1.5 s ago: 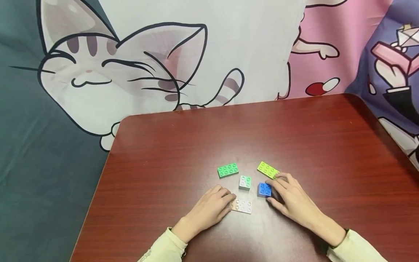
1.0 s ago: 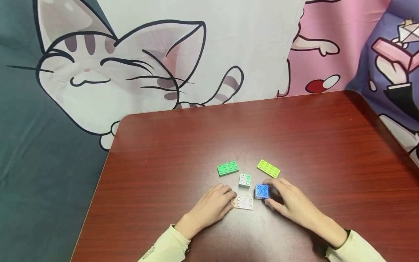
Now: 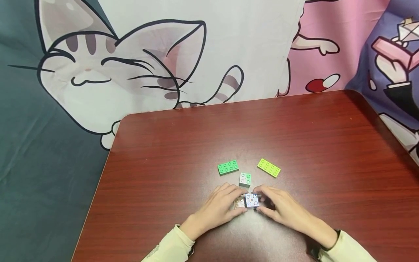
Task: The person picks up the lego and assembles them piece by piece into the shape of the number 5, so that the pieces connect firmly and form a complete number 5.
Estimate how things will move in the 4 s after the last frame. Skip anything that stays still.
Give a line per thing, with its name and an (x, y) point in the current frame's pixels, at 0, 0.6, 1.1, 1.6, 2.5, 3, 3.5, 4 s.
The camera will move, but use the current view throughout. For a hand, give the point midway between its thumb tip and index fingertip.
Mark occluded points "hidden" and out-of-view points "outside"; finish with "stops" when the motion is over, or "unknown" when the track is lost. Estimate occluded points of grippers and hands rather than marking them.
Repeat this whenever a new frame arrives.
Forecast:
green long lego plate: (228, 167) (228, 167) (228, 167) (228, 167) (228, 168) (240, 184) (244, 201) (247, 203)
left hand: (247, 202) (249, 204) (251, 202) (250, 203) (222, 172) (233, 188) (238, 205) (241, 207)
right hand: (255, 202) (256, 202) (257, 202) (258, 203) (273, 193) (258, 187) (254, 200) (257, 199)

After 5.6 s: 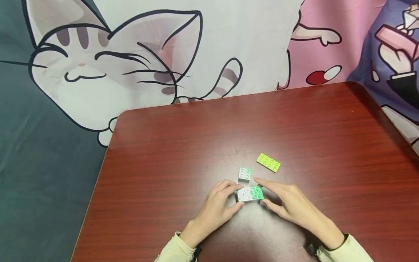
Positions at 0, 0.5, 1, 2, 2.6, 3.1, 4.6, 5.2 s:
green square lego brick: (244, 175) (244, 175) (244, 175) (245, 171) (249, 181) (245, 189) (246, 191) (247, 197)
left hand: (244, 196) (246, 194) (235, 183) (243, 174) (245, 181) (240, 178) (244, 185) (235, 178)
right hand: (259, 191) (261, 190) (263, 191) (266, 176) (255, 183) (250, 190) (252, 191) (262, 185)

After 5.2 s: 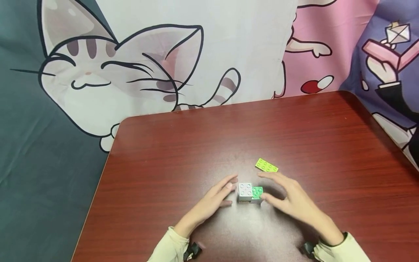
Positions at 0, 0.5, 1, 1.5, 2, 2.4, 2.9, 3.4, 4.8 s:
lime long lego plate: (266, 167) (266, 166) (267, 165) (268, 164) (256, 181) (255, 187) stops
left hand: (235, 180) (221, 177) (223, 177) (227, 178) (236, 179) (243, 183) (246, 183) stops
right hand: (261, 186) (271, 169) (274, 168) (277, 168) (264, 182) (262, 188) stops

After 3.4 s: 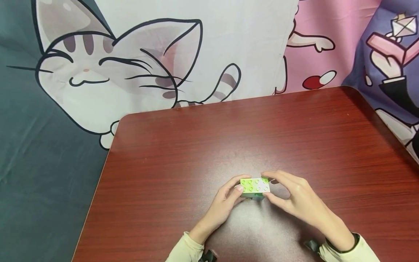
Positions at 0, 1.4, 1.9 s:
left hand: (247, 183) (246, 182) (239, 196)
right hand: (263, 186) (264, 185) (272, 205)

